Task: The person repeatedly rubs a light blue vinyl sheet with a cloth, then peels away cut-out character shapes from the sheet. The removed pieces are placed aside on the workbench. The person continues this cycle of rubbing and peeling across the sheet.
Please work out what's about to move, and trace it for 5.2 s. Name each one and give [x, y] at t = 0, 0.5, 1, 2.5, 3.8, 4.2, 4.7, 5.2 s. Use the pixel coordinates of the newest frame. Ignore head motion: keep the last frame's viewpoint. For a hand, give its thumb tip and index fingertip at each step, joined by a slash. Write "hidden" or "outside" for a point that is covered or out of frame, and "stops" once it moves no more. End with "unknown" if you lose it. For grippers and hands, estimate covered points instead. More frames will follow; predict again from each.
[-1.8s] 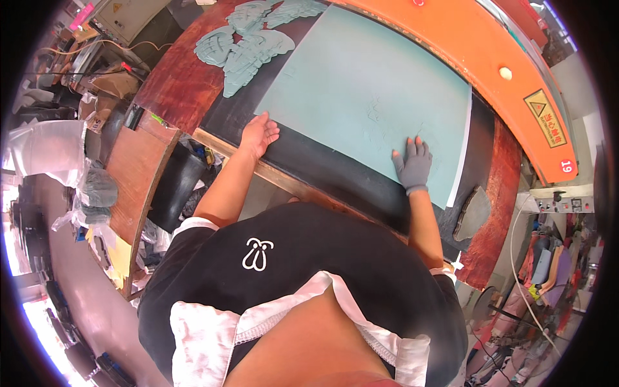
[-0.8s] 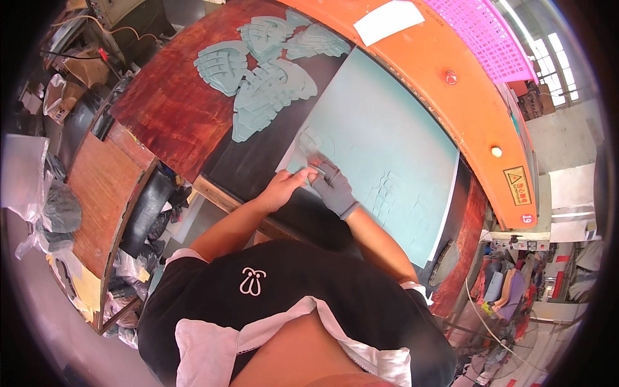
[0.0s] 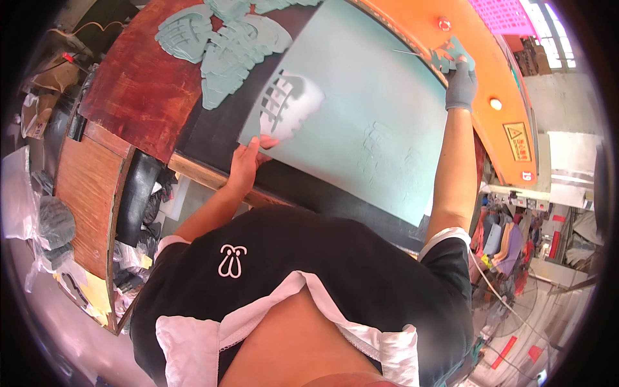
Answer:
large light blue sheet: [353, 111] [370, 107] [366, 113] [366, 123] [365, 114] [369, 117] [381, 110] [370, 114]
bunch of light blue cut-out pieces: [450, 56] [325, 140] [323, 137] [461, 91] [413, 104] [479, 132] [401, 202] [435, 141]
left hand: [255, 140]/[268, 138] [310, 155]/[321, 156] [315, 150]/[323, 142] [317, 173]/[326, 172] [341, 182]/[348, 188] [354, 195]/[358, 195] [384, 203]/[389, 205] [379, 209]/[382, 206]
right hand: [458, 60]/[446, 56] [329, 166]/[331, 144] [325, 162]/[329, 138] [462, 93]/[456, 93] [451, 103]/[447, 105] [491, 136]/[484, 134] [399, 217]/[409, 202] [461, 141]/[453, 140]

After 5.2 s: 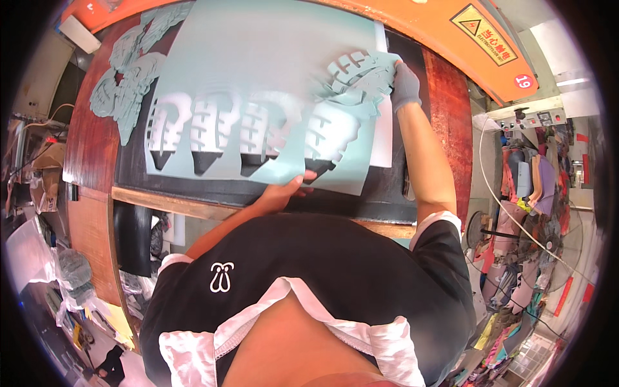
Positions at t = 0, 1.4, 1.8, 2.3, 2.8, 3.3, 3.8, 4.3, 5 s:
large light blue sheet: [271, 82] [272, 102] [281, 78] [281, 78] [281, 78] [283, 89] [276, 100] [279, 79] [279, 79]
bunch of light blue cut-out pieces: [363, 75] [229, 51] [170, 56] [71, 96] [95, 141] stops
flat gray-brown cutting die: [423, 164] [423, 164] [423, 164] [423, 164] [423, 164] [423, 164] [423, 164] [420, 156] [358, 114]
left hand: [299, 177]/[310, 172] [179, 165]/[184, 160] [171, 166]/[173, 164] [166, 168]/[168, 165] [163, 169]/[162, 166] [165, 137]/[173, 141] [158, 151]/[158, 150] unknown
right hand: [397, 62]/[386, 65] [236, 13]/[223, 20] [159, 21]/[158, 28] [78, 113]/[78, 110] [143, 137]/[138, 121] [389, 158]/[399, 164] [385, 185]/[385, 192] [405, 154]/[431, 151] [351, 111]/[371, 99]

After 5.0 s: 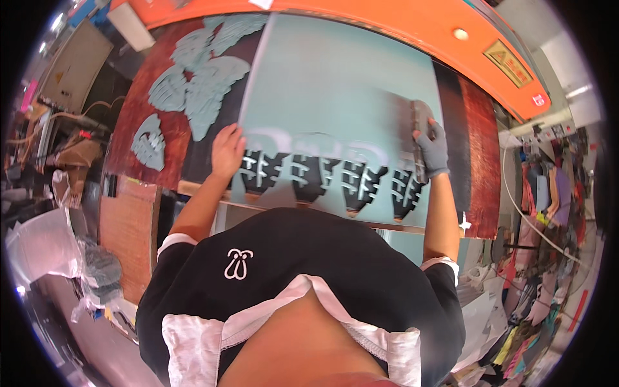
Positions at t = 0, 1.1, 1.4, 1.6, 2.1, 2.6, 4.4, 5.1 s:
flat gray-brown cutting die: [418, 135] [288, 89] [293, 86] [293, 85] [294, 82] stops
red wooden sliding table with black mat: [305, 106] [305, 106] [305, 106] [305, 106] [305, 106] [310, 108] [312, 114] [271, 165]
left hand: [242, 142]/[239, 131] [267, 71]/[265, 61] [269, 63]/[272, 55] [270, 61]/[272, 54] [271, 70]/[266, 57] [245, 168]/[243, 162] [230, 128]/[226, 131] [217, 230]/[211, 239]
right hand: [414, 133]/[426, 122] [297, 133]/[307, 98] [295, 130]/[308, 97] [294, 128]/[308, 96] [305, 123]/[314, 93] [372, 179]/[377, 171] [390, 162]/[393, 165] [389, 247]/[390, 251]

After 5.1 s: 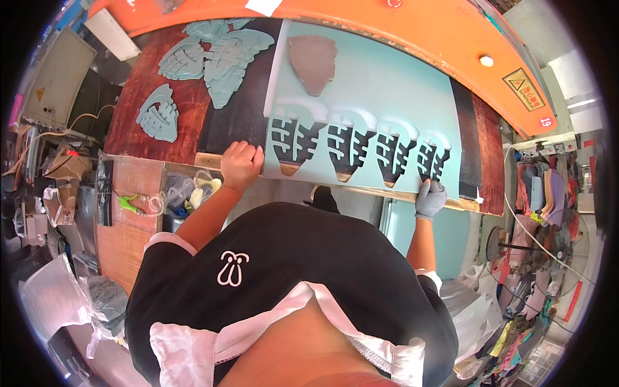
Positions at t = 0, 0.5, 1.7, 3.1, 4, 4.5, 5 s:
flat gray-brown cutting die: [312, 63] [312, 59] [367, 64] [370, 74] stops
red wooden sliding table with black mat: [314, 97] [318, 75] [318, 75] [358, 107] [372, 148] [373, 159] [351, 234]
left hand: [259, 149]/[251, 159] [267, 125]/[262, 121] unknown
right hand: [426, 181]/[425, 186] [321, 78]/[336, 61] [349, 78]/[368, 62] [391, 147]/[394, 145] [460, 161]/[458, 165] [460, 184]/[458, 186] [449, 255]/[448, 256]

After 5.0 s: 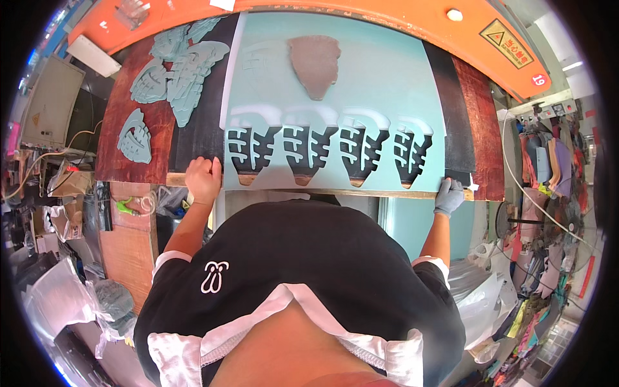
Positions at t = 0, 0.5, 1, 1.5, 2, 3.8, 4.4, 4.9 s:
flat gray-brown cutting die: [314, 65] [316, 96] [322, 93] [371, 103] [368, 102] hidden hidden [369, 170]
red wooden sliding table with black mat: [300, 102] [303, 135] [303, 135] [303, 135] [303, 135] [306, 193] [308, 197] [325, 245]
left hand: [216, 157]/[210, 170] [269, 140]/[264, 121] [291, 144]/[287, 123] [290, 145]/[286, 125] [290, 145]/[285, 124] [228, 196]/[225, 205] [230, 195]/[224, 201] [236, 265]/[232, 271]
right hand: [448, 177]/[447, 181] [328, 115]/[348, 89] [301, 101]/[323, 76] [351, 115]/[372, 94] [348, 113]/[370, 93] [457, 184]/[454, 177] [444, 188]/[443, 190] [441, 249]/[441, 249]

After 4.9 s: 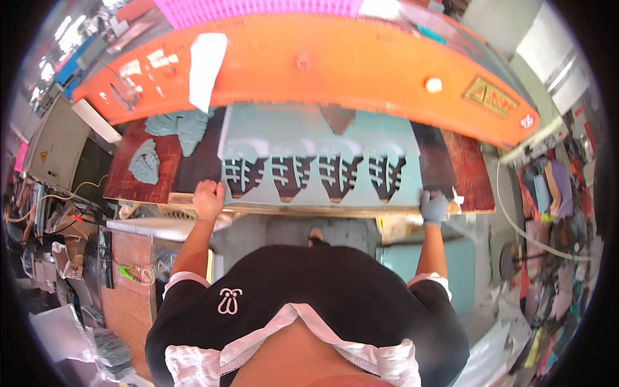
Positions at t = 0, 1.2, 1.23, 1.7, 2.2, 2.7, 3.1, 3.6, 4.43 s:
flat gray-brown cutting die: [338, 118] [335, 190] [335, 190] [388, 192] [383, 195] [386, 200] [388, 202] [388, 202] hidden
red wooden sliding table with black mat: [300, 155] [300, 219] [300, 219] [300, 219] [300, 219] [300, 219] [298, 215] [299, 233] [292, 277]
left hand: [218, 181]/[213, 190] [314, 245]/[311, 221] [313, 246]/[311, 222] [311, 248]/[310, 230] [305, 238]/[305, 219] [305, 249]/[307, 234] [227, 297]/[226, 292] [227, 287]/[218, 293] [226, 290]/[220, 294]
right hand: [424, 190]/[426, 196] [313, 214]/[343, 185] [313, 215]/[342, 185] [372, 203]/[392, 179] [366, 206]/[388, 181] [384, 206]/[407, 186] [426, 292]/[432, 290] [429, 278]/[433, 276] [424, 271]/[426, 272]

